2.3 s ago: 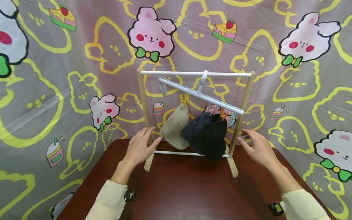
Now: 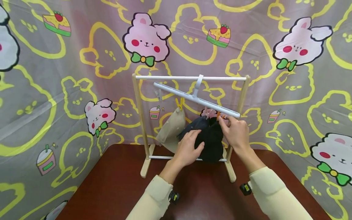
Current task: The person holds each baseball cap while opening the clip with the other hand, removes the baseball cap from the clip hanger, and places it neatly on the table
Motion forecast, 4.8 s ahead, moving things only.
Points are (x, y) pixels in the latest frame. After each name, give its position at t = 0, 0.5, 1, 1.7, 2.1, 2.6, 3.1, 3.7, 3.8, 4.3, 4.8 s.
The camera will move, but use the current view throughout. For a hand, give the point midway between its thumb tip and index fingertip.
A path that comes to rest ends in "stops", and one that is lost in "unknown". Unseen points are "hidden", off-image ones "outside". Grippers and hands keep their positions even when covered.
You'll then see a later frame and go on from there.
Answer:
black baseball cap: (211, 142) (211, 142) (211, 143) (205, 145) (203, 145) (199, 146) (197, 157) (197, 161) (197, 162) (192, 167) (179, 171)
left hand: (203, 137) (205, 137) (206, 137) (199, 137) (196, 134) (191, 132) (190, 136) (189, 141) (189, 142) (183, 146) (169, 150)
right hand: (221, 120) (220, 117) (219, 117) (217, 118) (217, 118) (214, 118) (216, 116) (220, 114) (220, 113) (222, 115) (220, 119)

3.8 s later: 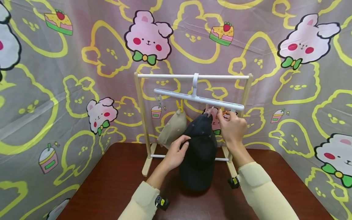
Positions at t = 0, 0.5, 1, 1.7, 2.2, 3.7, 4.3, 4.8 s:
black baseball cap: (199, 162) (193, 167) (179, 170) (165, 175) (151, 181) (138, 178) stops
navy baseball cap: (199, 127) (199, 127) (199, 127) (199, 127) (199, 127) (200, 135) (200, 132) (201, 135)
left hand: (190, 142) (184, 145) (170, 150) (147, 160) (131, 166) (188, 136) (193, 125) (198, 128)
right hand: (223, 113) (224, 114) (222, 118) (221, 120) (217, 119) (216, 113) (213, 111) (209, 111)

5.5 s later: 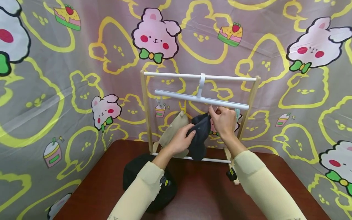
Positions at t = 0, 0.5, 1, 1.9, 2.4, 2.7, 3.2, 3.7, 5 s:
navy baseball cap: (200, 136) (194, 140) (191, 151) (201, 160) (209, 166) (213, 171) (210, 174) (204, 178) (204, 178)
beige baseball cap: (174, 128) (174, 128) (174, 128) (174, 128) (174, 128) (174, 128) (174, 128) (174, 128) (176, 136)
left hand: (197, 130) (189, 128) (190, 130) (197, 139) (200, 146) (201, 156) (193, 158) (178, 154) (177, 136)
right hand: (212, 111) (211, 112) (212, 111) (215, 110) (220, 118) (219, 121) (209, 126) (201, 122) (192, 110)

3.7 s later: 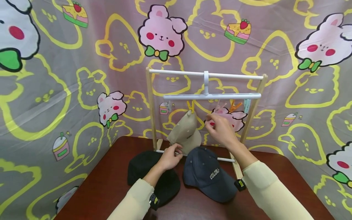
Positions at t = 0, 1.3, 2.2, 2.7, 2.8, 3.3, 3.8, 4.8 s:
beige baseball cap: (185, 132) (186, 133) (183, 137) (174, 137) (174, 137) (174, 138) (172, 141) (167, 148)
left hand: (182, 152) (181, 134) (179, 138) (169, 131) (168, 130) (165, 130) (163, 132) (154, 138)
right hand: (205, 120) (197, 108) (189, 110) (189, 109) (188, 109) (189, 109) (190, 109) (196, 115)

